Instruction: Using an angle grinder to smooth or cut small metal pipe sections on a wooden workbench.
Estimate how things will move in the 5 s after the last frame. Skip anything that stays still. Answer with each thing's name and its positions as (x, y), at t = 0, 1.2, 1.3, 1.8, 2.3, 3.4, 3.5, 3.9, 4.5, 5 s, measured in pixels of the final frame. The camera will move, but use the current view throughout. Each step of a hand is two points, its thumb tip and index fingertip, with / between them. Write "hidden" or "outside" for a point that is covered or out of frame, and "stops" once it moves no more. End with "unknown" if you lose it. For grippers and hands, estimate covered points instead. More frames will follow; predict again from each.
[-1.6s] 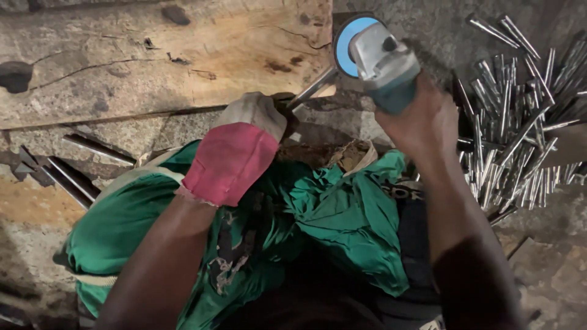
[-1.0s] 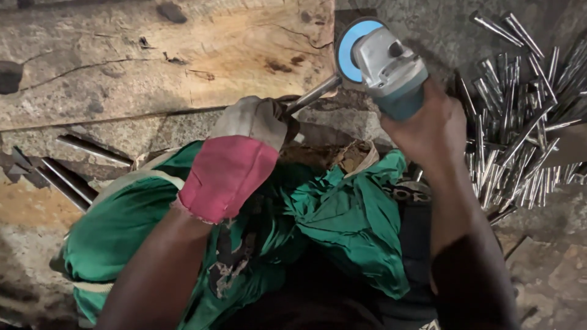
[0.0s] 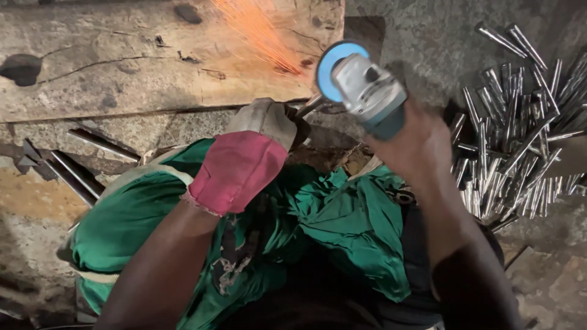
angle grinder with blue disc: (370, 93) (392, 76) (379, 84) (388, 77) (377, 86) (359, 97) (354, 103) (396, 75) (400, 73) (397, 66)
short steel rod: (307, 108) (318, 96) (319, 99) (321, 97) (317, 102) (307, 106) (304, 108) (319, 94) (319, 96) (312, 89)
left hand: (278, 140)/(280, 126) (273, 133)/(270, 129) (272, 135)/(278, 116) (273, 132)/(283, 116) (275, 123)/(278, 114) (276, 124)/(283, 111) (278, 125)/(285, 114) (280, 129)/(287, 121) (283, 131)/(288, 125) (285, 128)/(289, 126)
right hand: (370, 135)/(403, 88) (388, 122)/(421, 83) (379, 130)/(413, 88) (387, 115)/(417, 81) (378, 129)/(412, 92) (363, 141)/(394, 105) (360, 143)/(389, 101) (392, 112)/(427, 72) (387, 115)/(411, 77) (384, 109)/(414, 69)

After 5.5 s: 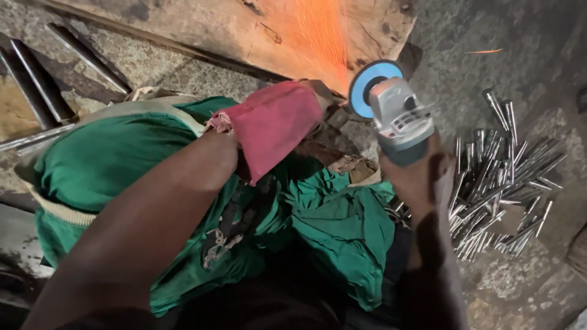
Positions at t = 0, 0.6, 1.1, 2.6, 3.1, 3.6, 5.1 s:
angle grinder with blue disc: (398, 119) (404, 122) (437, 112) (436, 118) (418, 121) (390, 125) (421, 106)
short steel rod: (341, 102) (344, 104) (363, 100) (364, 108) (359, 112) (348, 115) (339, 95)
left hand: (299, 141)/(301, 139) (287, 139)/(290, 136) (288, 132)/(290, 127) (330, 112)/(318, 119) (339, 132)/(323, 122) (316, 145)/(315, 150) (281, 103)/(282, 103)
right hand: (382, 153)/(417, 123) (384, 152)/(422, 122) (412, 144)/(448, 123) (409, 149)/(450, 124) (399, 153)/(435, 122) (378, 158)/(418, 126) (401, 134)/(433, 115)

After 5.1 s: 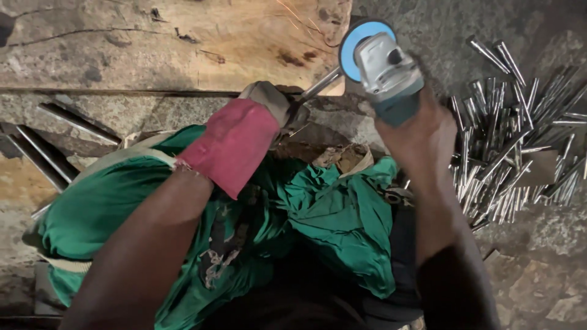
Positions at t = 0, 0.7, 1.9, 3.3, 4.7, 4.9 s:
angle grinder with blue disc: (389, 78) (399, 69) (406, 83) (394, 76) (370, 101) (388, 90)
short steel rod: (316, 89) (315, 90) (333, 92) (323, 90) (314, 105) (322, 100)
left hand: (261, 113)/(262, 112) (258, 111)/(257, 111) (240, 154)/(241, 143) (304, 110)/(301, 104) (299, 116)/(291, 121) (302, 120)/(294, 122)
right hand: (376, 113)/(404, 84) (386, 102)/(417, 67) (388, 121)/(424, 87) (384, 115)/(419, 72) (371, 140)/(405, 104) (381, 129)/(412, 99)

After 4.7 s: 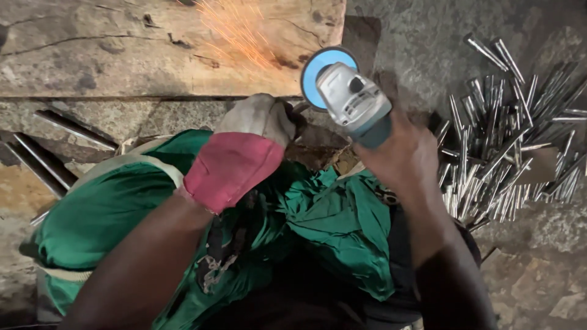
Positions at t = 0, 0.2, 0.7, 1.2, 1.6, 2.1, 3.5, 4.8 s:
angle grinder with blue disc: (356, 103) (373, 91) (354, 99) (359, 100) (412, 86) (424, 121) (403, 122) (404, 106)
short steel rod: (300, 107) (308, 102) (301, 111) (304, 111) (319, 101) (297, 108) (307, 96) (302, 90)
left hand: (286, 119)/(277, 124) (289, 122)/(281, 125) (286, 124)/(279, 126) (290, 128)/(280, 125) (285, 125)/(277, 120) (228, 133)/(246, 123) (259, 130)/(263, 119) (267, 122)/(273, 113)
right hand: (357, 141)/(389, 105) (367, 129)/(396, 100) (352, 140)/(387, 100) (355, 140)/(389, 97) (397, 124)/(427, 94) (406, 157)/(432, 123) (393, 161)/(413, 130) (392, 146)/(416, 120)

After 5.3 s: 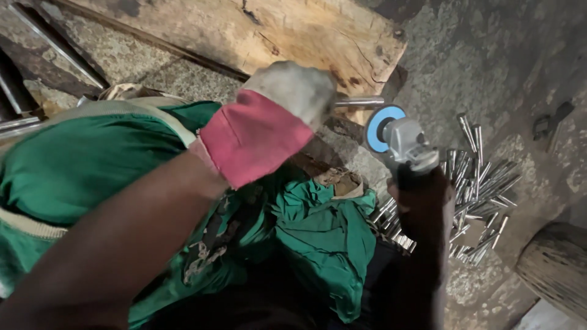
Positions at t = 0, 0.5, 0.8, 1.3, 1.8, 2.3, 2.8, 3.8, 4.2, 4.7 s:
angle grinder with blue disc: (412, 154) (404, 144) (396, 148) (392, 134) (400, 142) (382, 143) (389, 147) (381, 141) (375, 140) (357, 139)
short steel rod: (354, 102) (350, 104) (350, 99) (373, 68) (284, 61) (281, 45) (316, 111) (329, 117) (333, 119) (323, 120)
left hand: (293, 105)/(304, 95) (305, 107)/(311, 93) (314, 118)/(312, 107) (325, 84)/(318, 86) (320, 87)/(317, 83) (278, 34)/(270, 17) (293, 117)/(280, 111) (305, 115)/(296, 109) (308, 122)/(292, 107) (305, 120)/(296, 105)
right hand: (388, 183)/(414, 165) (385, 177)/(407, 167) (378, 178)/(399, 153) (372, 168)/(391, 150) (376, 166)/(404, 149) (361, 171)/(385, 158) (371, 173)/(398, 155) (366, 172)/(390, 153) (360, 176)/(387, 155) (345, 178)/(375, 148)

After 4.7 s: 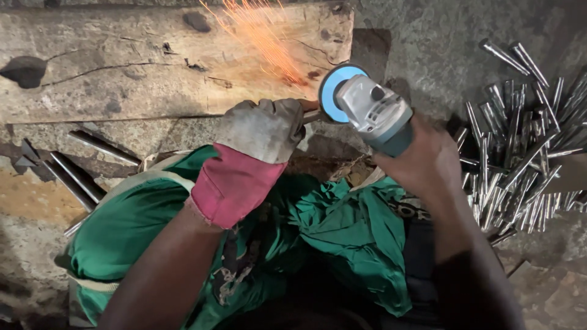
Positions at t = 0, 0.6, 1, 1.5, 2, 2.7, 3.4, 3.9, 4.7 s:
angle grinder with blue disc: (377, 115) (370, 112) (382, 110) (385, 106) (389, 104) (388, 104) (370, 113) (381, 106) (358, 117)
left hand: (295, 124)/(280, 116) (299, 128)/(283, 117) (299, 125)/(280, 114) (299, 126)/(280, 118) (294, 124)/(279, 114) (303, 131)/(288, 121) (289, 135)/(278, 130) (287, 135)/(280, 128) (282, 139)/(277, 135)
right hand: (379, 159)/(406, 114) (373, 155)/(408, 108) (378, 156)/(415, 109) (380, 152)/(416, 105) (384, 148)/(415, 110) (381, 147)/(412, 107) (370, 155)/(404, 112) (376, 148)/(410, 108) (362, 154)/(395, 118)

